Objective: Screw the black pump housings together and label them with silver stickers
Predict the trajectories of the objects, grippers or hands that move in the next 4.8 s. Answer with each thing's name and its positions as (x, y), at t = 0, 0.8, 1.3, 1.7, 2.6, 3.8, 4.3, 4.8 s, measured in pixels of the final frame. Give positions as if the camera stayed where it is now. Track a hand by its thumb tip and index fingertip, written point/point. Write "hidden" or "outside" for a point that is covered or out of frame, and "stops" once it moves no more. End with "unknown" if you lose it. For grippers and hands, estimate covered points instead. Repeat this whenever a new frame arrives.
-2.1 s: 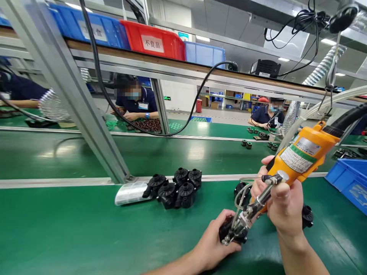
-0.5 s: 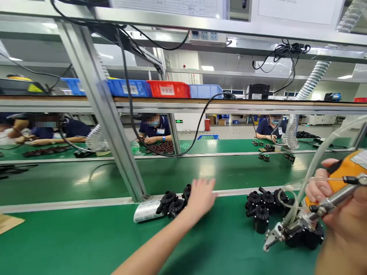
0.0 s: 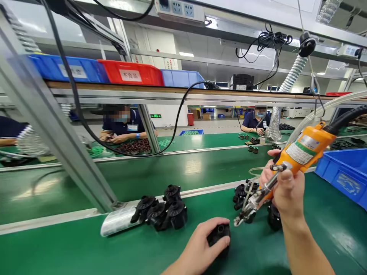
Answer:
orange electric screwdriver: (295, 157) (269, 160) (245, 165) (258, 162) (261, 168) (283, 194) (300, 162) (276, 159)
black pump housing: (220, 238) (212, 232) (214, 235) (217, 242) (218, 242) (221, 188) stops
black pump housing: (177, 215) (177, 215) (177, 215) (177, 215) (177, 215) (177, 215) (195, 227) (226, 236)
left hand: (226, 238)/(228, 224) (230, 248)/(227, 235) (230, 248)/(228, 230) (231, 261)/(227, 231) (238, 259)/(234, 235) (220, 228)/(217, 200) (197, 224)/(197, 221) (229, 238)/(231, 223)
right hand: (284, 171)/(271, 155) (254, 178)/(250, 162) (218, 182)/(231, 175) (237, 175)/(245, 167) (246, 198)/(241, 170) (297, 191)/(270, 172) (300, 176)/(279, 159) (255, 176)/(256, 161)

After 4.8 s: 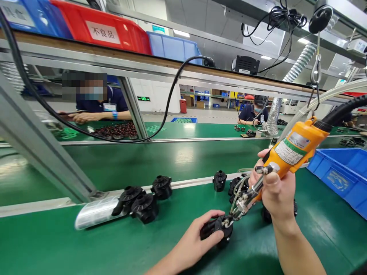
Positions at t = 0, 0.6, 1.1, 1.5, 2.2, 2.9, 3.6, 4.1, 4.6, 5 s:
orange electric screwdriver: (288, 155) (257, 159) (314, 163) (270, 160) (247, 171) (319, 168) (308, 159) (304, 162) (284, 158) (266, 157)
black pump housing: (220, 231) (220, 231) (223, 235) (224, 237) (223, 237) (218, 201) stops
black pump housing: (162, 187) (162, 187) (162, 187) (162, 187) (162, 187) (162, 187) (184, 199) (197, 260) (215, 235) (216, 235)
left hand: (223, 233)/(225, 216) (226, 234)/(226, 219) (231, 256)/(227, 226) (234, 253)/(229, 224) (232, 253)/(230, 226) (213, 222)/(212, 192) (185, 218)/(193, 203) outside/(209, 247) (227, 239)/(225, 227) (227, 239)/(225, 230)
right hand: (264, 174)/(261, 156) (229, 172)/(238, 169) (294, 184)/(282, 159) (251, 183)/(245, 161) (209, 207)/(226, 184) (326, 188)/(288, 161) (299, 180)/(277, 158) (303, 188)/(277, 159) (271, 177)/(259, 159) (239, 177)/(245, 165)

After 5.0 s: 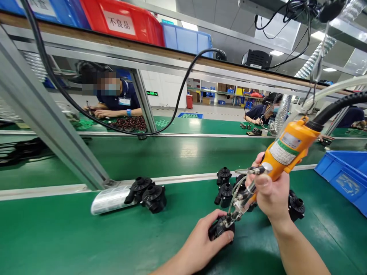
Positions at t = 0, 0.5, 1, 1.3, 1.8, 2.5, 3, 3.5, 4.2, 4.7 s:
orange electric screwdriver: (280, 156) (265, 157) (315, 164) (287, 163) (252, 176) (331, 164) (333, 161) (302, 156) (269, 166) (329, 166)
black pump housing: (222, 230) (222, 231) (230, 232) (230, 234) (230, 237) (207, 188) stops
black pump housing: (155, 199) (155, 199) (155, 199) (155, 199) (155, 199) (155, 199) (172, 214) (224, 234) stops
left hand: (233, 234)/(231, 226) (233, 237)/(230, 224) (240, 253)/(237, 220) (239, 253)/(237, 223) (237, 251)/(238, 230) (203, 208)/(199, 179) (173, 215)/(183, 203) (227, 236)/(226, 218) (230, 240)/(229, 226) (235, 260)/(231, 220)
right hand: (252, 175)/(256, 163) (237, 173)/(246, 165) (307, 195)/(280, 162) (262, 191)/(256, 164) (210, 215)/(229, 192) (327, 186)/(294, 159) (331, 185)/(297, 157) (286, 176)/(271, 156) (235, 194)/(245, 174) (302, 183)/(289, 161)

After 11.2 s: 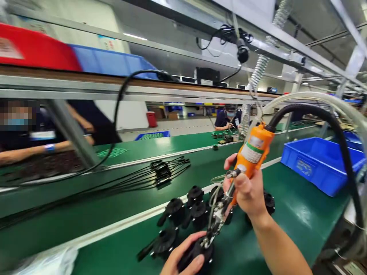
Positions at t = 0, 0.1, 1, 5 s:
orange electric screwdriver: (249, 158) (225, 166) (187, 183) (265, 137)
right hand: (229, 176)/(230, 164) (225, 181)/(226, 167) (189, 196)/(205, 183) (251, 146)/(261, 142)

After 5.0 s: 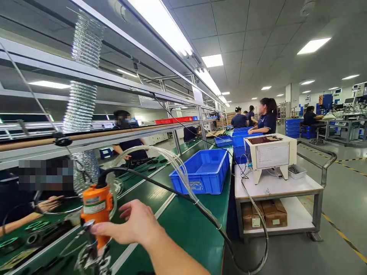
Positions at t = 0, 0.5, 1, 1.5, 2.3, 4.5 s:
orange electric screwdriver: (96, 218) (91, 240) stops

